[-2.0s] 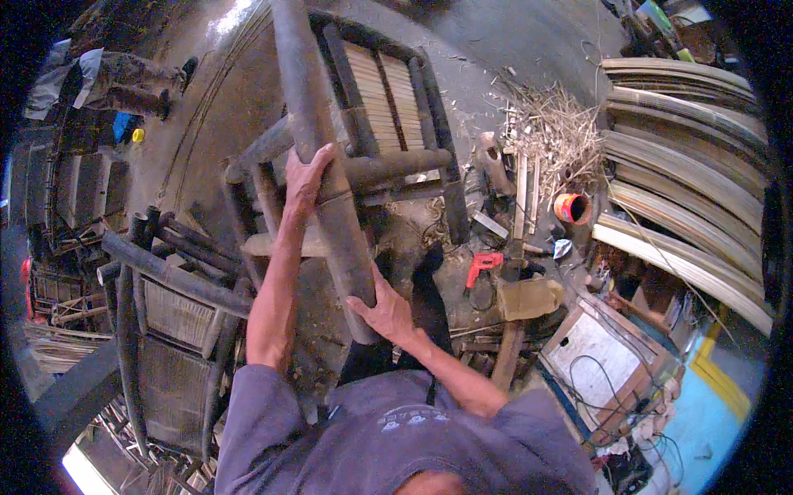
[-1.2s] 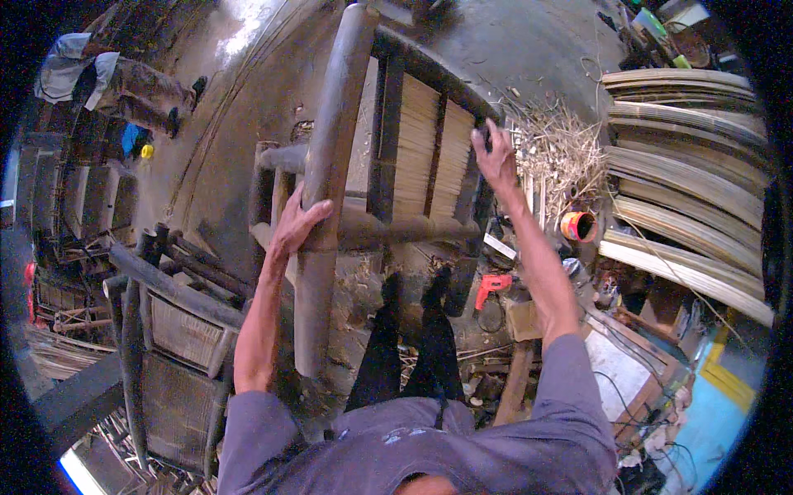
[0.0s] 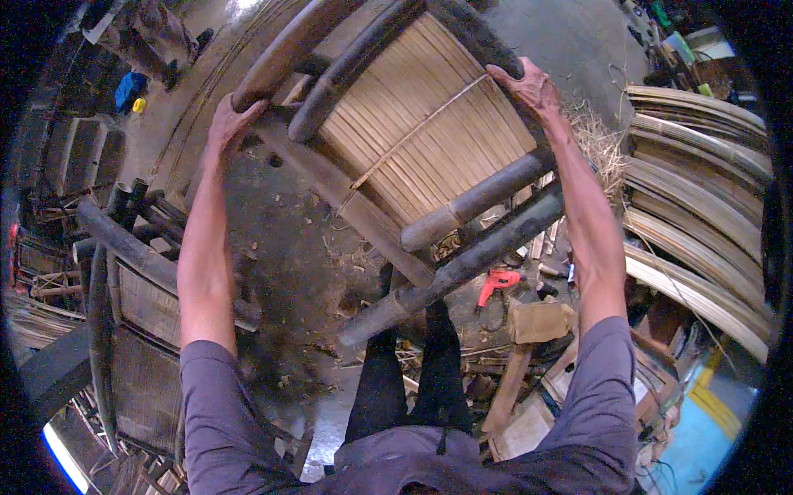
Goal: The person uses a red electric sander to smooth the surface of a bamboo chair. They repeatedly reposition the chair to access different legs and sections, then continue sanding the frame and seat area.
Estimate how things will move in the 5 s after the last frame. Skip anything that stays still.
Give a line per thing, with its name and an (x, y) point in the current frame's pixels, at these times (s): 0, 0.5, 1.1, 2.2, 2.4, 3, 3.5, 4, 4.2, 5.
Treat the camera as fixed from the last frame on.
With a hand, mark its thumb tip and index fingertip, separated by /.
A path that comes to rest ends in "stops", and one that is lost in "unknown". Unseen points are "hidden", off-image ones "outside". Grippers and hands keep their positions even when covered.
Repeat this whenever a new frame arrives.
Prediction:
dark bamboo chair with slatted back: (403, 148) (419, 143) (445, 157) (373, 224) (383, 220) (394, 211) (401, 192) (458, 200) (466, 196) (478, 220)
wooden club mallet: hidden hidden hidden hidden hidden hidden hidden (460, 314) (460, 314) (414, 328)
left hand: (252, 111)/(229, 101) (328, 245)/(326, 237) (395, 287)/(372, 278) (235, 186)/(218, 200) (296, 217)/(265, 208) (399, 308)/(411, 270) (415, 290)/(409, 247) (462, 259)/(475, 227) (462, 258)/(474, 225) (458, 252)/(477, 222)
right hand: (478, 68)/(501, 64) (517, 93)/(546, 93) (525, 134)/(544, 137) (412, 294)/(413, 306) (423, 291)/(420, 301) (509, 217)/(511, 224) (499, 277)/(496, 279) (456, 319)/(452, 327) (452, 313)/(448, 317) (403, 346)/(416, 346)

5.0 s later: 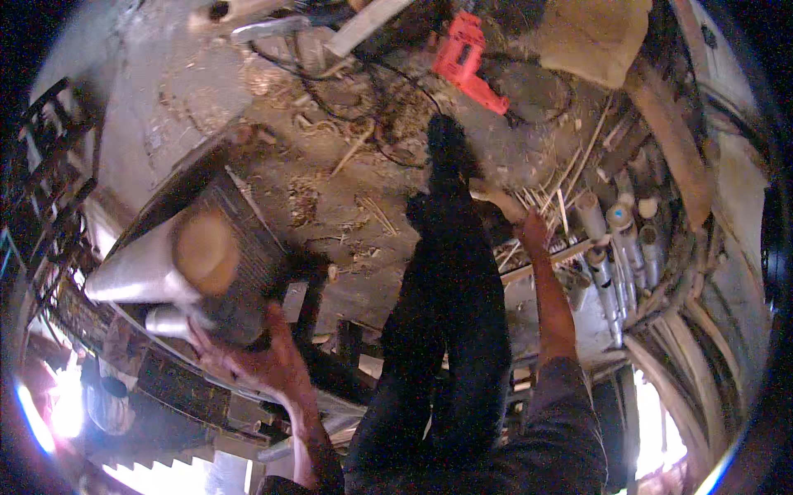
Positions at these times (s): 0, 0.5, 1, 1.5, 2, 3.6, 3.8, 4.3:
dark bamboo chair with slatted back: (204, 278) (186, 396) (204, 415) (199, 412) (211, 403) (257, 361) (266, 375) (264, 375)
wooden club mallet: (502, 204) (535, 202) (196, 97) (142, 86) (102, 188) (376, 430) (378, 432) (259, 426)
left hand: (274, 308)/(198, 311) (312, 281)/(218, 284) (303, 270)/(245, 258) (297, 282)/(246, 262) (308, 271)/(258, 249) (311, 319)/(360, 309) (323, 322)/(370, 324) (318, 324)/(380, 306)
right hand: (516, 233)/(530, 209) (536, 287)/(592, 232) (294, 148)/outside (268, 202)/(172, 28) (105, 222)/(66, 155) (353, 420)/(351, 420) (356, 425)/(358, 424) (241, 415)/(240, 421)

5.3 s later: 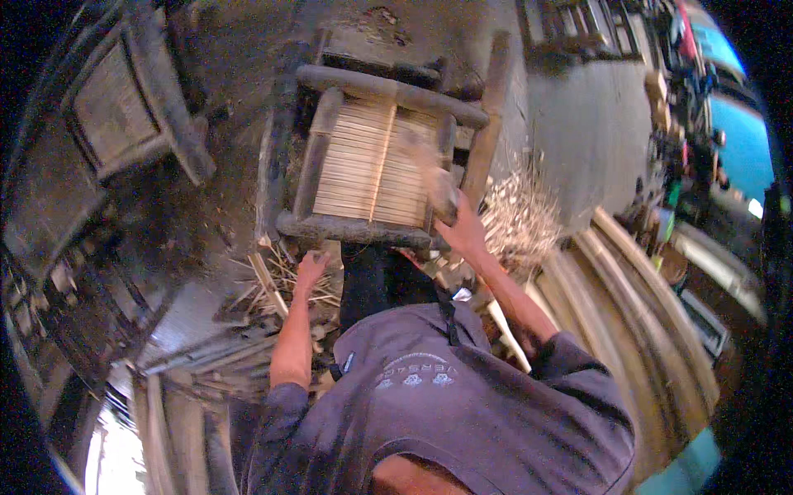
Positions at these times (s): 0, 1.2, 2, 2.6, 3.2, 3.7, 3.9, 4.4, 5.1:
dark bamboo chair with slatted back: (382, 158) (419, 163) (419, 137) (414, 151) (391, 158) stops
red electric power tool: (392, 265) (392, 265) (399, 263) (440, 284) (480, 311) (474, 305) (473, 301) stops
wooden club mallet: (431, 173) (359, 289) hidden hidden hidden hidden hidden hidden hidden
left hand: (329, 254)/(320, 259) (471, 186)/(458, 173) (465, 181)/(468, 163) (463, 182)/(446, 156) (459, 265)/(452, 285) (450, 280)/(444, 284) (452, 278)/(444, 284) (451, 274)/(444, 279) (448, 270)/(442, 277)
right hand: (436, 220)/(457, 188) (348, 290)/(351, 301) (372, 256)/(378, 271) (407, 289)/(414, 291) (430, 344)/(442, 323) (433, 326)/(459, 309) (434, 324)/(451, 307) (437, 319)/(445, 311) (443, 314)/(444, 311)

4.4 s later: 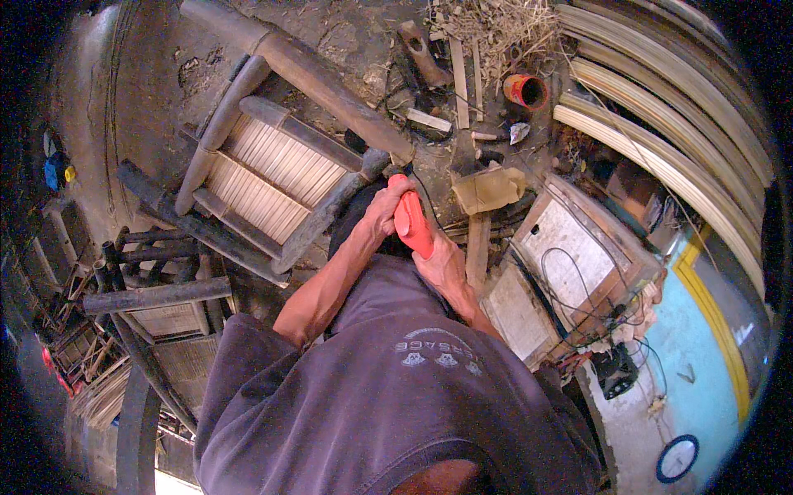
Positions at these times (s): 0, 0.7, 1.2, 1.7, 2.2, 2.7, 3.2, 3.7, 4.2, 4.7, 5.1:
red electric power tool: (410, 218) (409, 214) (418, 195) (412, 164) (446, 187) (437, 166) (359, 88) (336, 19) (332, 16) (310, 20) (310, 14)
left hand: (411, 181)/(413, 187) (409, 177)/(413, 185) (414, 161)/(415, 168) (415, 131)/(417, 138) (434, 140)/(442, 150) (406, 122)/(420, 124) (316, 56)/(338, 56) (297, 6)/(320, 10) (300, 6)/(318, 7) (283, 10)/(299, 10) (287, 8)/(299, 10)
right hand: (418, 247)/(425, 229) (415, 241)/(425, 229) (428, 222)/(433, 216) (420, 199)/(430, 191) (459, 226)/(457, 205) (454, 217)/(448, 172) (375, 141)/(371, 117) (353, 51)/(360, 47) (339, 44)/(349, 39) (316, 45)/(330, 37) (302, 43)/(316, 36)

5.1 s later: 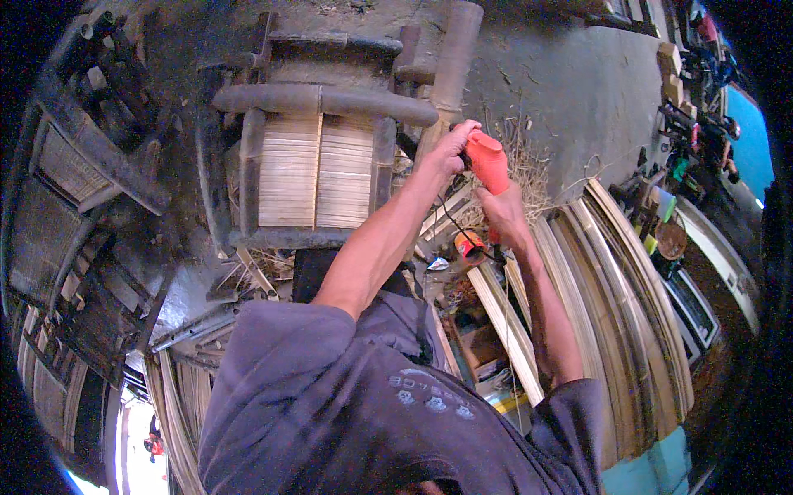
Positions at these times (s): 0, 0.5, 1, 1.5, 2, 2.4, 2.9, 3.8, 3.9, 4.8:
dark bamboo chair with slatted back: (320, 161) (320, 161) (320, 161) (323, 161) (338, 154) (353, 164) (344, 192) stops
red electric power tool: (487, 158) (486, 155) (487, 144) (559, 182) (520, 263) (427, 239) (317, 320) (294, 313) (294, 314) (289, 309)
left hand: (477, 121)/(479, 132) (476, 119)/(480, 129) (418, 160)/(414, 161) (253, 230)/(228, 229) (248, 203)/(219, 202) (274, 224)/(252, 220) (289, 299)/(306, 295) (279, 292)/(289, 288) (280, 292)/(289, 289) (272, 285)/(283, 282)
right hand: (481, 191)/(483, 190) (480, 184)/(485, 184) (482, 173)/(484, 172) (566, 226)/(566, 223) (514, 302)/(512, 293) (429, 280)/(430, 266) (339, 336)/(328, 310) (315, 330)/(303, 305) (314, 330)/(302, 305) (311, 322)/(300, 298)

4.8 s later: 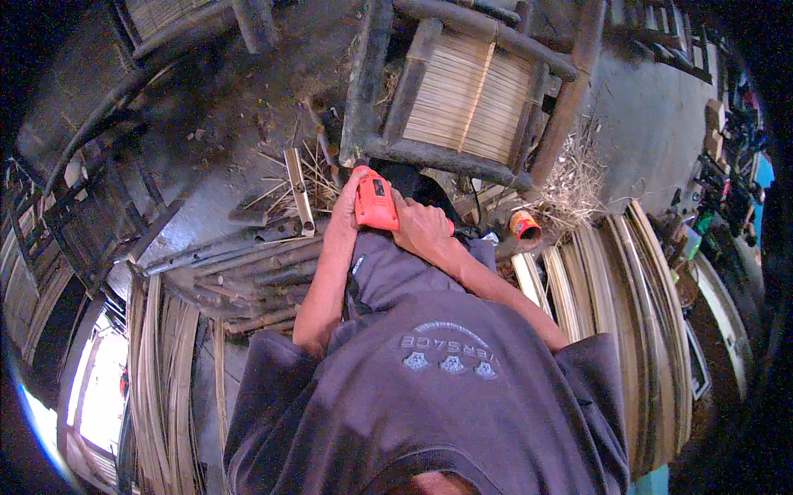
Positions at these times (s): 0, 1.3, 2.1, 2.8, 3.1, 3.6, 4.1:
red electric power tool: (375, 202) (393, 186) (486, 12) (482, 12) (478, 5) (468, 2) (455, 4)
left hand: (363, 169)/(372, 174) (368, 148)/(384, 151) outside outside outside outside outside
right hand: (402, 221)/(397, 188) (424, 215)/(420, 176) (494, 44)/(501, 50) (489, 40)/(497, 49) (486, 32)/(496, 41) (483, 18)/(491, 18) (467, 25)/(477, 24)

